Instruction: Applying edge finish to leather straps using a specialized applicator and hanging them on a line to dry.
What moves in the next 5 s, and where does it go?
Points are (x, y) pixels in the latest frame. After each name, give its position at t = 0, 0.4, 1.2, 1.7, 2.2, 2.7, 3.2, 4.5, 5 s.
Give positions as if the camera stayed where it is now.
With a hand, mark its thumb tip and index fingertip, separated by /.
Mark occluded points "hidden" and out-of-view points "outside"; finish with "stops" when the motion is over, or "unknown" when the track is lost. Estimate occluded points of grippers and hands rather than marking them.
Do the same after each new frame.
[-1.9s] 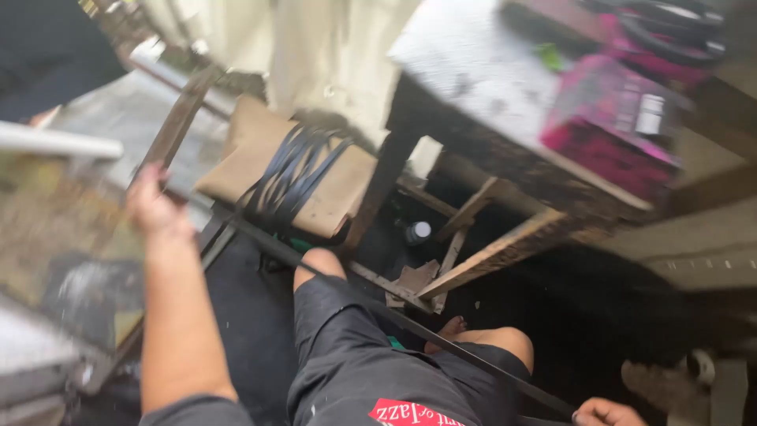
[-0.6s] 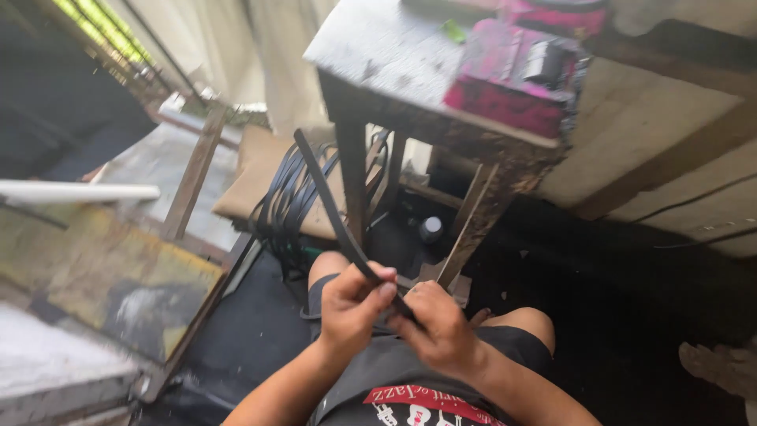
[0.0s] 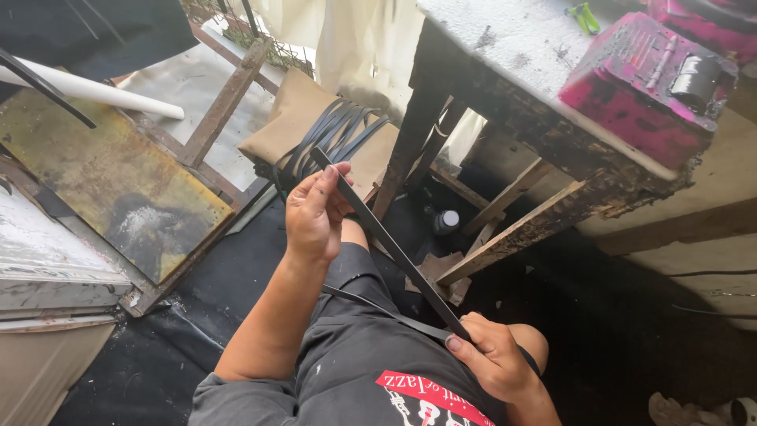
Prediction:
black leather strap: (408, 270) (401, 265) (443, 224) (490, 206) (511, 184) (488, 185) (486, 186) (542, 217) (536, 225)
large black-handled scissors: outside outside outside outside outside outside outside (537, 282) (533, 282)
left hand: (331, 172)/(346, 167) (314, 163)/(340, 164) (389, 124)/(394, 75) (475, 130)/(472, 78) (494, 159)/(498, 113) (469, 162)/(475, 114) (474, 151)/(479, 105) (535, 189)/(547, 140) (532, 201)/(544, 153)
right hand: (452, 337)/(472, 359) (447, 335)/(467, 353) (471, 324)/(457, 322) (490, 309)/(475, 300) outside (747, 4)/outside (739, 9)/outside (523, 323)/(492, 242) (505, 317)/(495, 269)

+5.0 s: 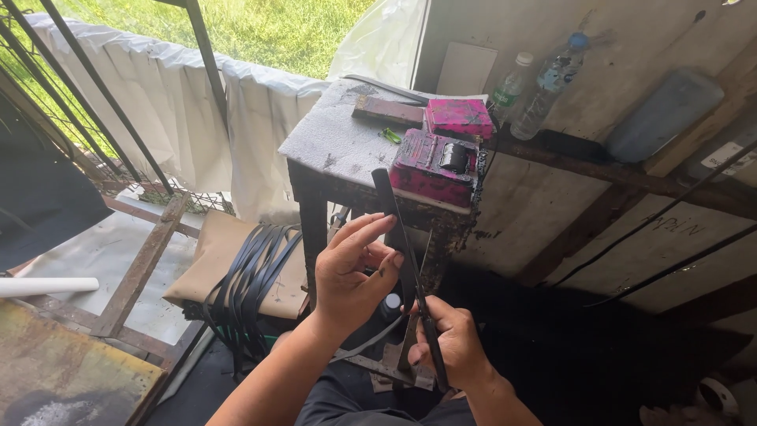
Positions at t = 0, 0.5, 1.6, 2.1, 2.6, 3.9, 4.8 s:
black leather strap: (406, 272) (400, 271) (413, 288) (390, 276) (381, 252) (372, 255) (371, 241)
large black-handled scissors: (426, 317) (423, 316) (453, 292) (451, 324) (458, 371) (420, 319) (414, 340)
left hand: (399, 257)/(389, 223) (395, 258)/(387, 224) (408, 280)/(406, 245) (358, 168)/(349, 126) (329, 81)/(324, 42) (354, 179)/(341, 145) (329, 177)/(323, 183)
right hand: (414, 353)/(408, 321) (403, 347)/(407, 317) (416, 317)/(426, 290) (409, 361)/(411, 337) (421, 406)/(425, 390) (391, 356)/(399, 344) (385, 369)/(392, 369)

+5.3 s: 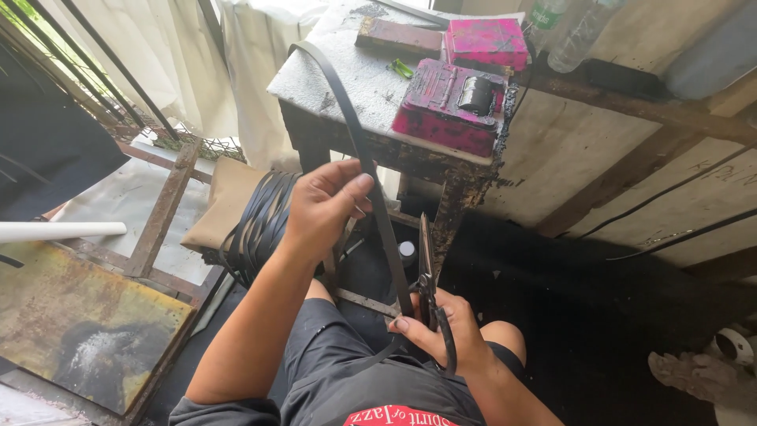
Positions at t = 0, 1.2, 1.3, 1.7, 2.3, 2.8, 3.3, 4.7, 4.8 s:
black leather strap: (373, 189) (365, 201) (364, 201) (365, 205) (290, 188) (289, 248) (324, 274) (405, 198) (397, 174)
large black-handled scissors: (428, 288) (440, 296) (439, 293) (434, 289) (609, 156) (461, 8) (459, 31) stops
left hand: (367, 180)/(366, 168) (346, 173)/(337, 155) (345, 173)/(336, 154) (355, 194)/(344, 165) (296, 225)/(296, 186) (282, 254)/(299, 230) (323, 276)/(333, 273) (271, 192)/(277, 179) (260, 166)/(263, 155)
right hand: (395, 319)/(401, 316) (411, 325)/(421, 317) (411, 324)/(421, 316) (410, 316)/(419, 310) (559, 196)/(579, 151) (481, 26)/(485, 5) (494, 55)/(489, 64) (634, 252)/(619, 230) (645, 232)/(632, 215)

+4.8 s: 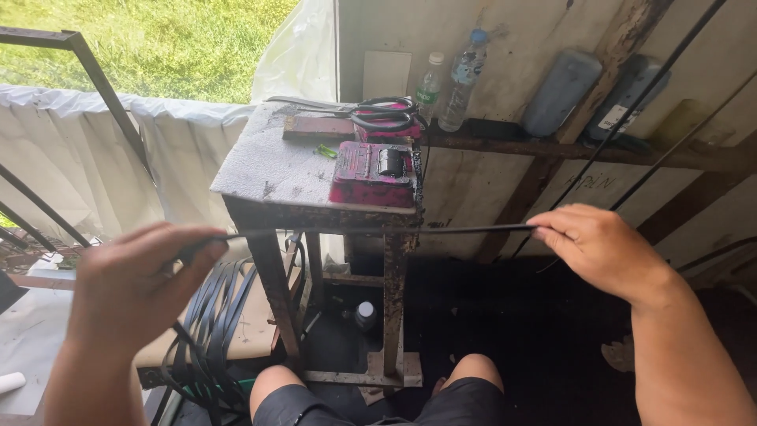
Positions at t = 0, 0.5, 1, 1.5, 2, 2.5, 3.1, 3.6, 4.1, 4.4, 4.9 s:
black leather strap: (343, 231) (276, 80) (253, 44) (238, 51) (218, 55) (181, 74) (198, 148) (223, 172) stops
left hand: (218, 249)/(219, 239) (113, 96)/(139, 105) (117, 50)/(138, 45) (95, 46)/(118, 51) (77, 59)/(104, 51) (60, 70)/(57, 64) (118, 163)/(110, 153) (176, 168)/(176, 145) (347, 158)/(352, 141) (352, 157)/(357, 152) (356, 154)/(363, 147)
right hand: (541, 234)/(529, 223) (485, 155)/(470, 147) (418, 148)/(420, 125) (392, 158)/(394, 132) (403, 156)/(395, 134) (394, 155)/(386, 131) (392, 154)/(378, 148) (383, 157)/(369, 153) (385, 155)/(371, 153) (385, 154)/(371, 155) (396, 155)/(384, 157)

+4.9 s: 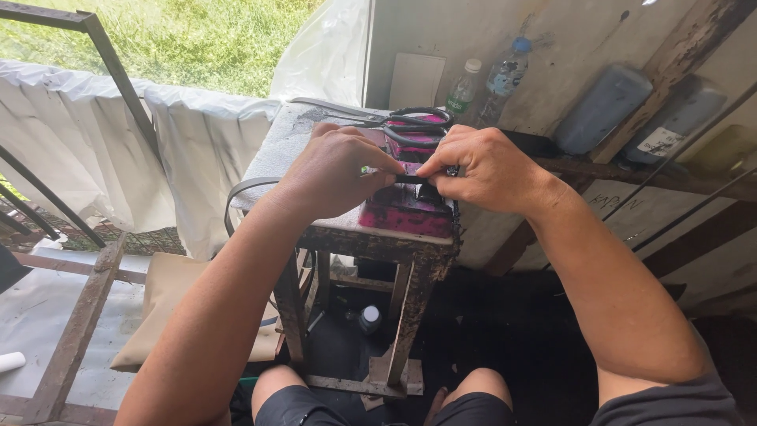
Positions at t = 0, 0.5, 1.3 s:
black leather strap: (244, 186) (251, 178) (260, 172)
left hand: (391, 174)/(399, 166) (410, 181)/(412, 169) (416, 182)/(416, 178)
right hand: (433, 177)/(420, 178) (465, 181)/(460, 180) (563, 194)/(557, 194)

